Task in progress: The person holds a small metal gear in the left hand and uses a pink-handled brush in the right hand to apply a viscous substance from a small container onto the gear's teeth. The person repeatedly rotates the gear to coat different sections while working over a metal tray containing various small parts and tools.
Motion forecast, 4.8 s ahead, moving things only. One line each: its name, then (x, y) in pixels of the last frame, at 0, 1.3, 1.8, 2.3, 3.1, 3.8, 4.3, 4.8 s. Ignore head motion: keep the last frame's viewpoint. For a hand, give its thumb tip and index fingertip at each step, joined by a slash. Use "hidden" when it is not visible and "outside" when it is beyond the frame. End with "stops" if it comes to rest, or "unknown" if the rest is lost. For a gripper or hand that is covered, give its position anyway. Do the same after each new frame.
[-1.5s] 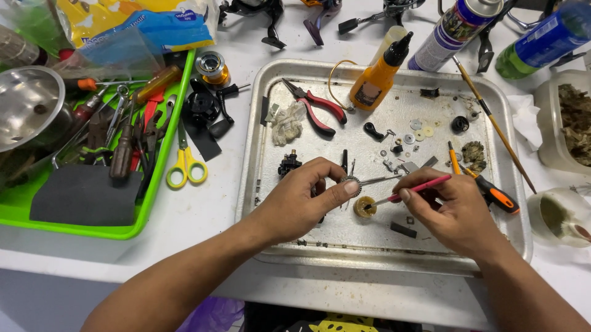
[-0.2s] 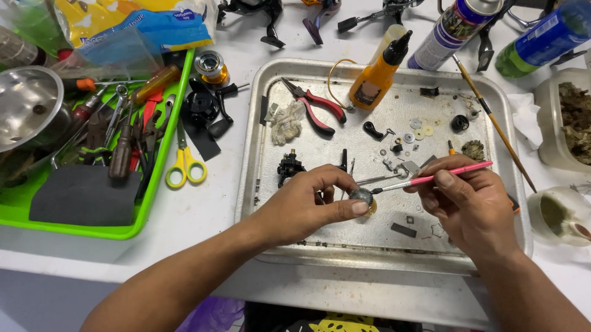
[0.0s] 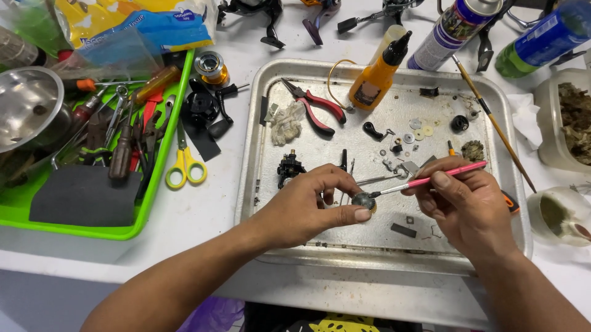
pink-handled brush: (428, 180) (430, 178) (426, 182) (432, 177) (409, 193) (411, 193) (445, 174) (427, 179)
left hand: (367, 215)/(360, 205) (368, 219)/(365, 207) (370, 222)/(366, 208) (369, 218)/(365, 206) (365, 204)/(358, 197) (364, 205)/(359, 199) (363, 202)/(361, 199) (366, 211)/(362, 205)
right hand: (439, 177)/(426, 178) (440, 171)/(429, 179) (432, 168)/(423, 185) (438, 162)/(429, 179) (394, 194)/(395, 192) (396, 194)/(396, 195) (454, 166)/(444, 174) (437, 170)/(426, 179)

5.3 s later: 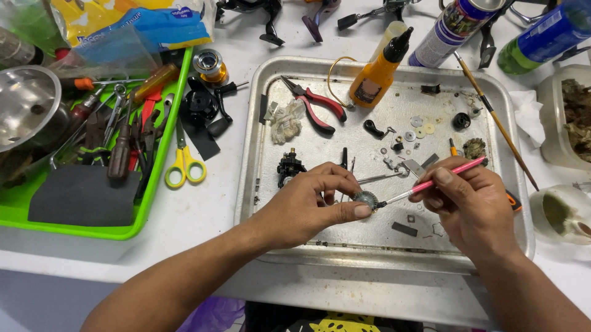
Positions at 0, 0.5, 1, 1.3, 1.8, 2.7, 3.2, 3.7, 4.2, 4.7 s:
small metal gear: (366, 200) (366, 198) (365, 195) (361, 190) (361, 189) (365, 194) (365, 193) (365, 194) (357, 181) (356, 182)
pink-handled brush: (429, 184) (435, 179) (429, 183) (418, 188) (408, 190) (425, 180) (430, 181) (444, 174) (427, 188) (412, 195)
left hand: (367, 211)/(363, 205) (367, 210)/(363, 204) (366, 205)/(363, 201) (362, 198)/(359, 192) (363, 198)/(359, 192) (363, 199)/(365, 200) (365, 200)/(365, 200) (365, 201)/(366, 198) (356, 187)/(354, 184) (357, 188)/(355, 185)
right hand: (439, 173)/(425, 182) (447, 166)/(441, 180) (440, 171)/(425, 188) (409, 184)/(407, 192) (396, 192)/(393, 191) (438, 167)/(427, 179) (440, 167)/(429, 186) (454, 162)/(445, 176) (418, 184)/(412, 187) (395, 196)/(398, 197)

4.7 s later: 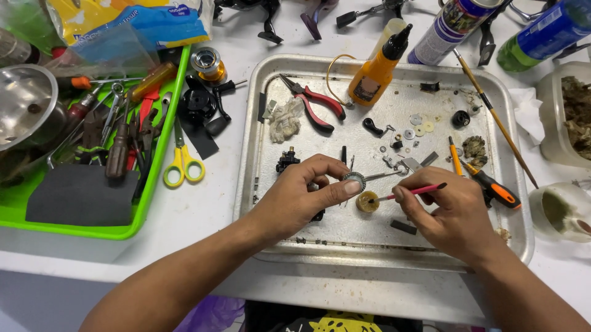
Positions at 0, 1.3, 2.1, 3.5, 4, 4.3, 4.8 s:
pink-handled brush: (411, 193) (427, 184) (431, 184) (426, 182) (416, 187) (411, 187) (409, 190)
right hand: (394, 194)/(397, 195) (437, 178)/(422, 179) (440, 179)/(430, 189) (416, 175)/(412, 185) (406, 181)/(404, 188) (399, 183)/(400, 186) (396, 189)/(398, 191)

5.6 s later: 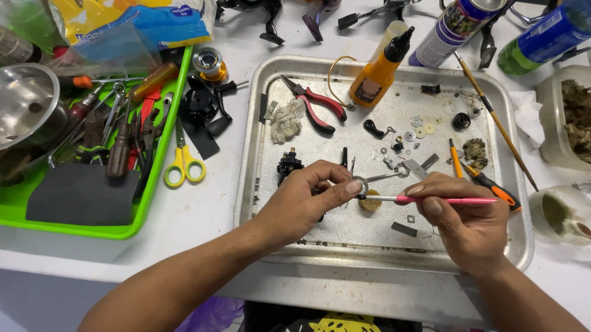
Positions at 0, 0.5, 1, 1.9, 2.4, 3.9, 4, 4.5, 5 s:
small metal gear: (360, 186) (359, 185) (360, 185) (356, 181) (357, 189) (365, 193) (365, 194) (369, 199) (369, 198)
pink-handled brush: (427, 199) (426, 192) (432, 188) (432, 182) (413, 194) (422, 189) (444, 185) (441, 198) (448, 198)
left hand: (358, 185)/(356, 193) (357, 184)/(357, 192) (357, 185)/(357, 192) (361, 193)/(353, 182) (365, 202)/(355, 188) (366, 210)/(365, 185) (367, 213)/(366, 186) (370, 220)/(370, 190) (370, 219)/(370, 188)
right hand: (427, 202)/(416, 196) (435, 190)/(425, 188) (441, 187)/(427, 183) (426, 175)/(420, 183) (399, 192)/(403, 193) (413, 186)/(407, 190) (442, 178)/(430, 184) (450, 195)/(432, 195) (458, 192)/(441, 193)

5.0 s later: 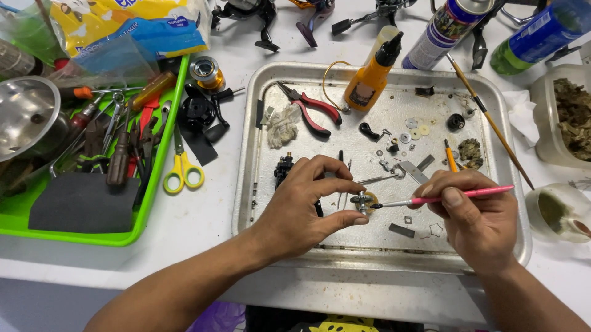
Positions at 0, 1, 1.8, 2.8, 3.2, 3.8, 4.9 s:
pink-handled brush: (440, 198) (439, 210) (441, 211) (434, 215) (439, 218) (450, 218) (434, 221)
left hand: (363, 221)/(363, 191) (365, 218)/(364, 193) (363, 209)/(364, 197) (351, 202)/(364, 196) (349, 204)/(368, 204) (360, 227)/(371, 204) (357, 214)/(367, 192)
right hand: (449, 192)/(433, 194) (445, 209)/(422, 207) (452, 215)/(428, 206) (444, 220)/(417, 210) (448, 222)/(424, 212) (468, 223)/(448, 213) (442, 230)/(420, 217)

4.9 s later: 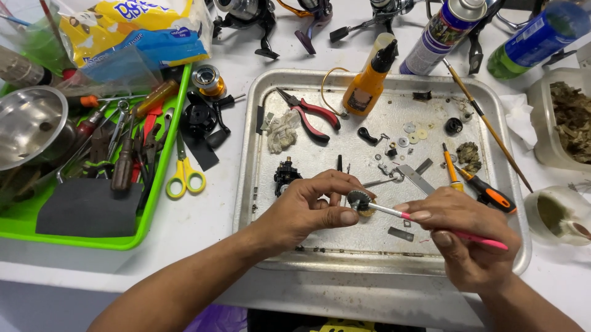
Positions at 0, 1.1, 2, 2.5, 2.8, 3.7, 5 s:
small metal gear: (358, 200) (353, 197) (340, 188) (343, 192) (354, 210) (357, 217) (347, 195)
pink-handled brush: (430, 224) (430, 222) (408, 197) (430, 195) (432, 216) (431, 214) (441, 180)
left hand: (355, 218)/(366, 196) (352, 207)/(359, 201) (340, 184)/(332, 196) (338, 184)/(348, 191) (349, 202)/(367, 205) (352, 210)/(370, 213) (344, 199)/(353, 198)
right hand: (438, 233)/(417, 221) (435, 227)/(412, 217) (400, 194)/(396, 198) (425, 190)/(412, 192) (442, 218)/(431, 213) (439, 215)/(426, 210) (439, 174)/(432, 180)

